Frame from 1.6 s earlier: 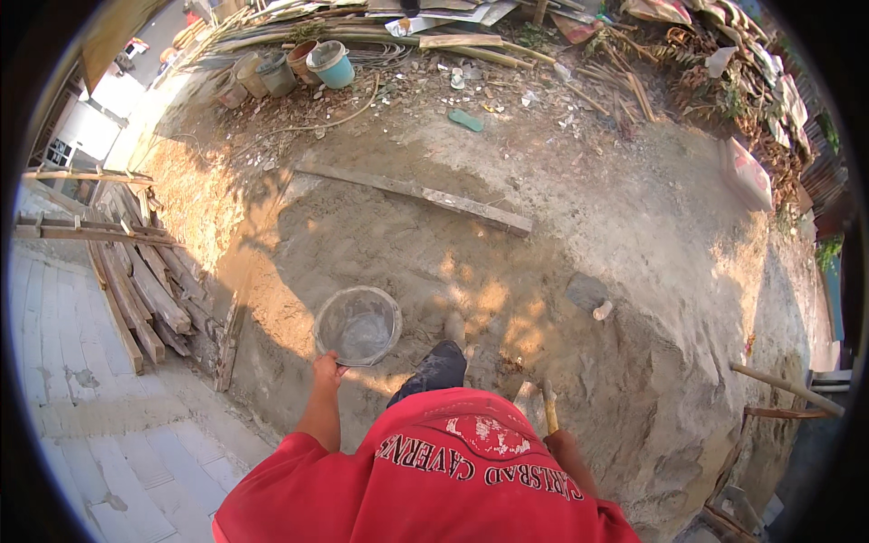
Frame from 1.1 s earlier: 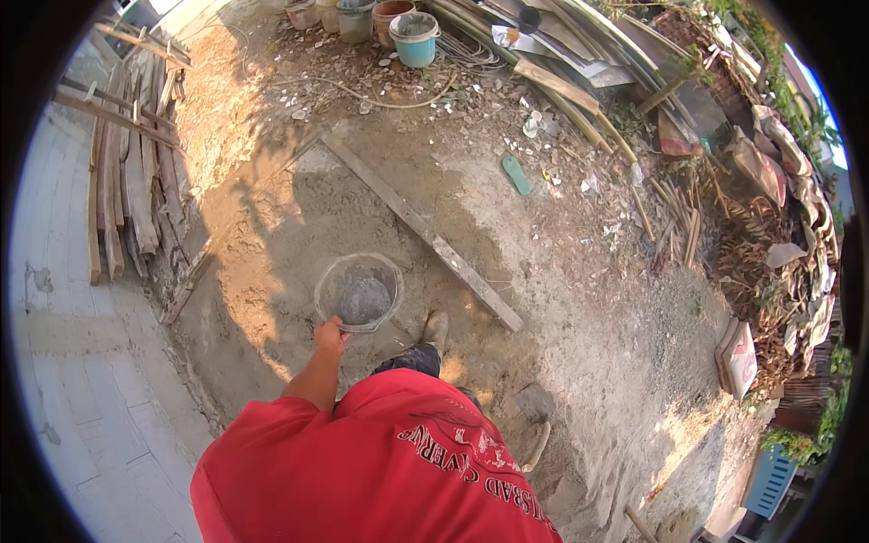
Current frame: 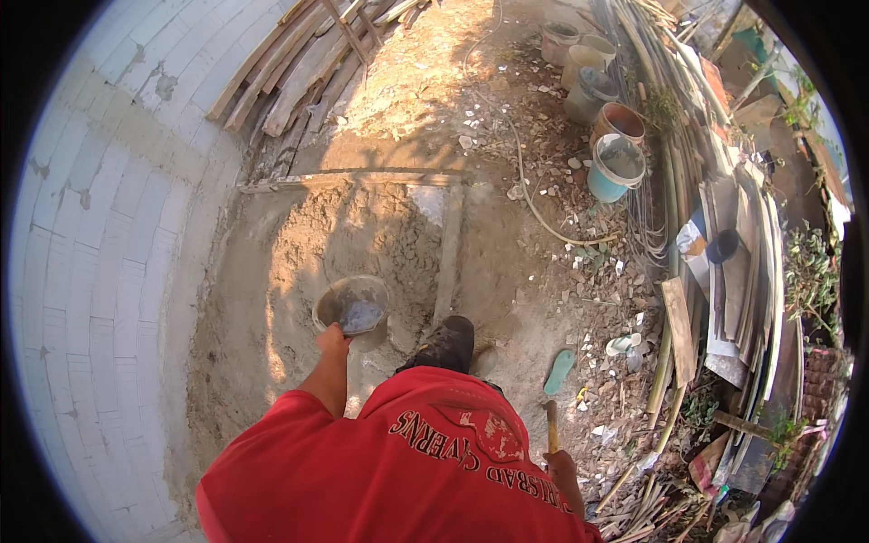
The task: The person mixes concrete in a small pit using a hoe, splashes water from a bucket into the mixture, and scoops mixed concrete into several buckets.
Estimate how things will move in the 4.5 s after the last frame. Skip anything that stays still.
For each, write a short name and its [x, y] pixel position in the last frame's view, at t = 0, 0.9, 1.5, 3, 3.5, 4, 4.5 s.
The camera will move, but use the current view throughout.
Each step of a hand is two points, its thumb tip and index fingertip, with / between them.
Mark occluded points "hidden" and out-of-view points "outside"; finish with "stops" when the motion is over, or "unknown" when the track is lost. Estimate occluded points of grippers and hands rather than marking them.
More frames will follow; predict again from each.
small gray bucket: [353, 307] [384, 218] [311, 186] [575, 0] [578, 7] [586, 36] [586, 36]
hoe with light wooden handle: [553, 426] [582, 263] [588, 224] [619, 125] [606, 101] [594, 80] [562, 43]
left hand: [339, 324]/[337, 326] [366, 225]/[359, 230] [341, 159]/[338, 165] outside/[566, 4] [546, 84]/[540, 100] [565, 66]/[558, 79] [579, 39]/[581, 47]
right hand: [545, 459]/[548, 464] [607, 283]/[614, 294] [614, 252]/[619, 261] [613, 121]/[616, 131] [615, 110]/[619, 120] [609, 84]/[615, 95] [562, 55]/[563, 60]

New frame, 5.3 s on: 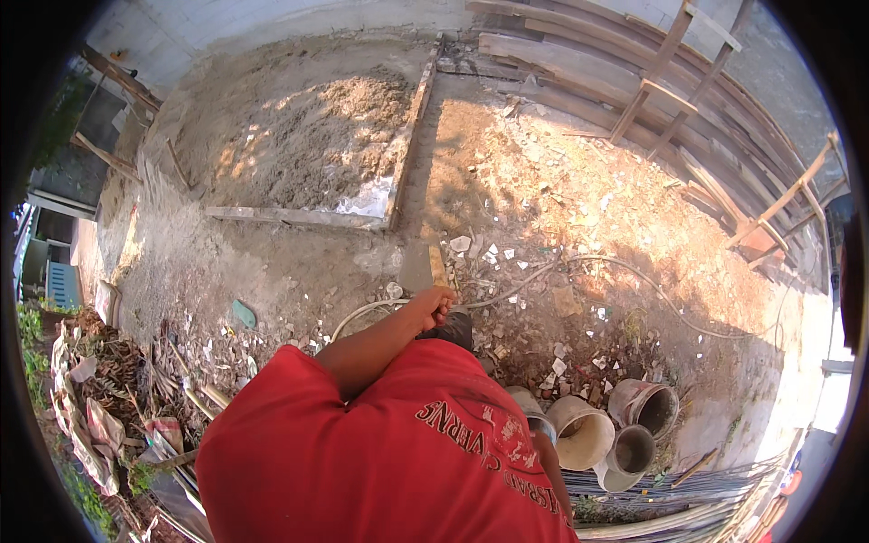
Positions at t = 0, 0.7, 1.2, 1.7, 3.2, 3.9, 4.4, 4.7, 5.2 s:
hoe with light wooden handle: [439, 276] [425, 216] [376, 160] [359, 177] [397, 176] [392, 141] [407, 117] [375, 162] [405, 166]
left hand: [453, 294]/[444, 299] [400, 289]/[406, 283] [416, 224]/[412, 232] [407, 162]/[414, 169] [457, 211]/[458, 219] [439, 90]/[445, 90] [488, 82]/[491, 89] [447, 134]/[449, 143] [481, 149]/[482, 157]
right hand: [520, 430]/[523, 434] [441, 183]/[444, 201] [364, 161]/[368, 160] [351, 185]/[356, 183] [389, 183]/[392, 181] [391, 151]/[392, 148] [405, 119]/[404, 117] [371, 167]/[371, 165] [405, 171]/[406, 170]

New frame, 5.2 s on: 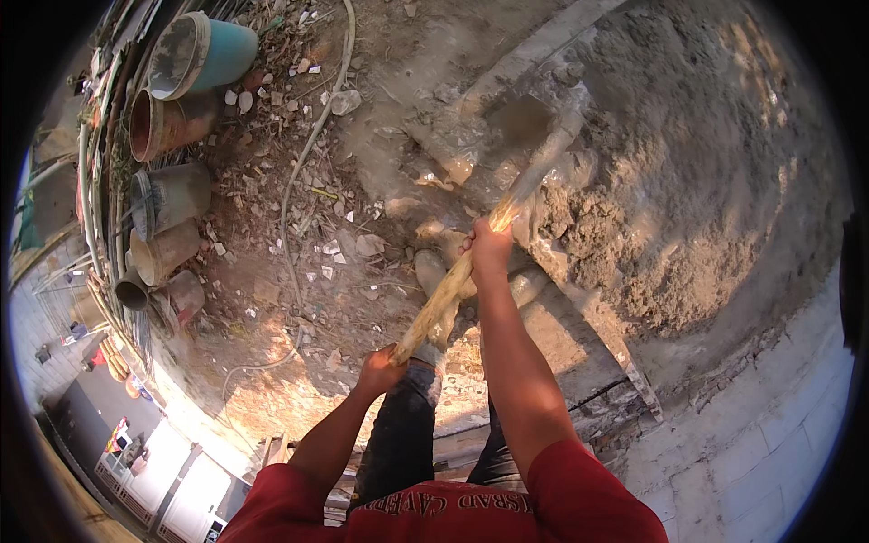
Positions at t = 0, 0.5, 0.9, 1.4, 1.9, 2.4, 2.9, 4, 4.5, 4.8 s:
hoe with light wooden handle: [500, 221] [490, 222] [564, 167] [606, 248] [639, 129] [611, 253] [632, 110] [607, 142] [607, 280] [660, 284]
left hand: [408, 362]/[404, 349] [429, 366]/[421, 354] [492, 344]/[482, 332] [536, 432]/[525, 423] [572, 301]/[561, 293] [509, 405]/[504, 395] [567, 269]/[555, 259] [555, 324]/[543, 314] [470, 424]/[464, 407] [450, 379]/[449, 354]
right hand: [477, 221]/[485, 221] [474, 214]/[481, 213] [541, 178]/[552, 175] [591, 248]/[597, 251] [629, 111]/[637, 118] [598, 257]/[602, 258] [616, 90]/[623, 99] [596, 131]/[598, 136] [590, 279]/[595, 276] [668, 273]/[669, 275]

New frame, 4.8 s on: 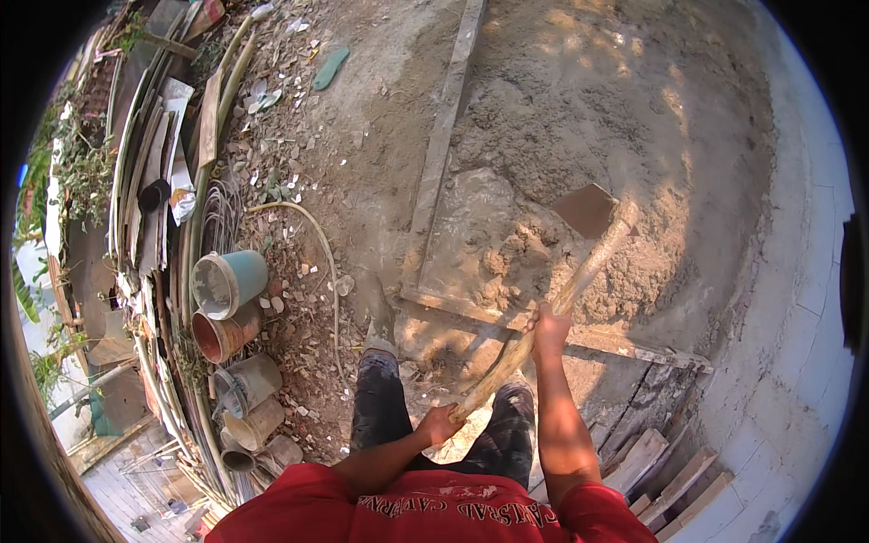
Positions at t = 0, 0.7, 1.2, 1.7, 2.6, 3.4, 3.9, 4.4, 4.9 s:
hoe with light wooden handle: [559, 305] [495, 243] [494, 245] [478, 281] [500, 281] [493, 280] [385, 340] [275, 319] [295, 257]
left hand: [466, 423]/[462, 411] [430, 356]/[428, 353] [406, 359]/[404, 353] [428, 398]/[419, 397] [405, 374]/[403, 367] [369, 360]/[368, 352] [271, 268]/[290, 255] [247, 212]/[261, 215] [272, 159]/[300, 162]
right hand: [542, 304]/[550, 301] [486, 241]/[494, 246] [464, 243]/[477, 244] [471, 270]/[479, 272] [491, 275]/[495, 278] [476, 269]/[474, 273] [455, 359]/[448, 358] [313, 344]/[316, 340] [321, 311]/[326, 307]

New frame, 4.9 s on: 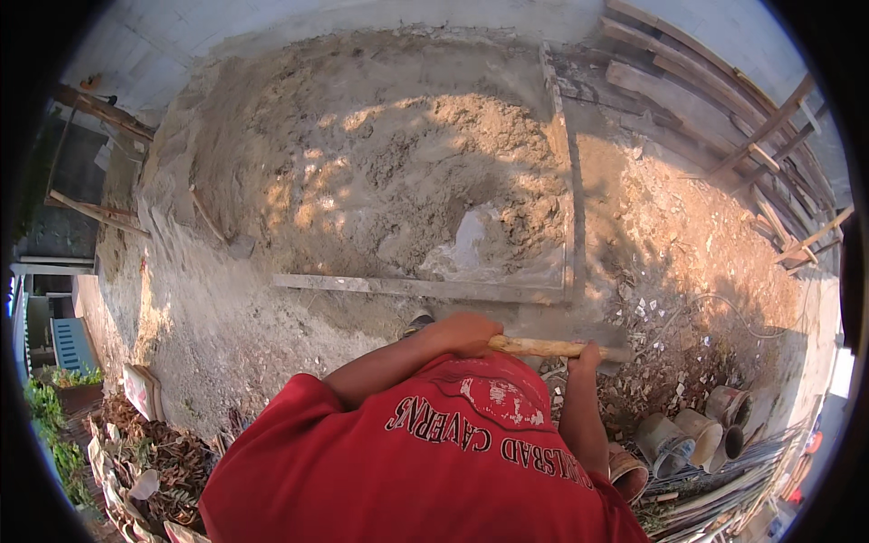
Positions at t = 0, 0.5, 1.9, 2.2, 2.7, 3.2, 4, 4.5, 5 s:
hoe with light wooden handle: [563, 349] [436, 245] [422, 248] [405, 214] [456, 227] [532, 209] [539, 217] [474, 251] [518, 229]
left hand: [503, 350]/[504, 332] [397, 355]/[391, 351] [443, 340]/[445, 339] [420, 291]/[417, 290] [421, 344]/[418, 338] [448, 245]/[442, 238] [449, 229]/[448, 227] [385, 254]/[386, 249] [440, 227]/[443, 225]
right hand: [597, 339]/[594, 338] [424, 245]/[431, 246] [407, 273]/[414, 267] [400, 222]/[406, 222] [441, 238]/[447, 242] [530, 203]/[531, 211] [531, 208]/[533, 216] [459, 237]/[463, 242] [518, 223]/[519, 230]

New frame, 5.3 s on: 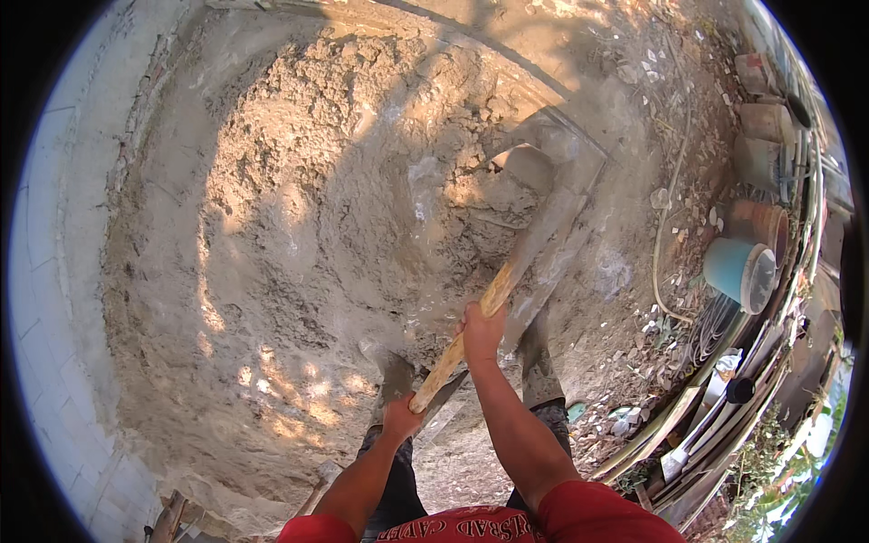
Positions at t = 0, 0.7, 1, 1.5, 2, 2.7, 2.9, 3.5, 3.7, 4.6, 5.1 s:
hoe with light wooden handle: [502, 278] [490, 230] [504, 190] [484, 221] [532, 220] [470, 262] [475, 268] [443, 291] [486, 338] [438, 346] [396, 389]
left hand: [428, 403]/[422, 388] [452, 389]/[443, 376] [442, 366]/[432, 352] [467, 395]/[457, 383] [441, 334]/[437, 322] [429, 432]/[417, 423] [447, 422]/[437, 414] [324, 453]/[316, 428] [368, 502]/[361, 481] outside/[297, 521] [428, 502]/[415, 503]
right hand: [477, 295]/[484, 295] [467, 252]/[477, 246] [459, 222]/[474, 216] [465, 245]/[475, 239] [528, 201]/[527, 206] [446, 280]/[452, 276] [459, 288]/[465, 284] [420, 279]/[427, 280] [447, 348]/[458, 344] [429, 320]/[425, 320] [758, 379]/[763, 375]

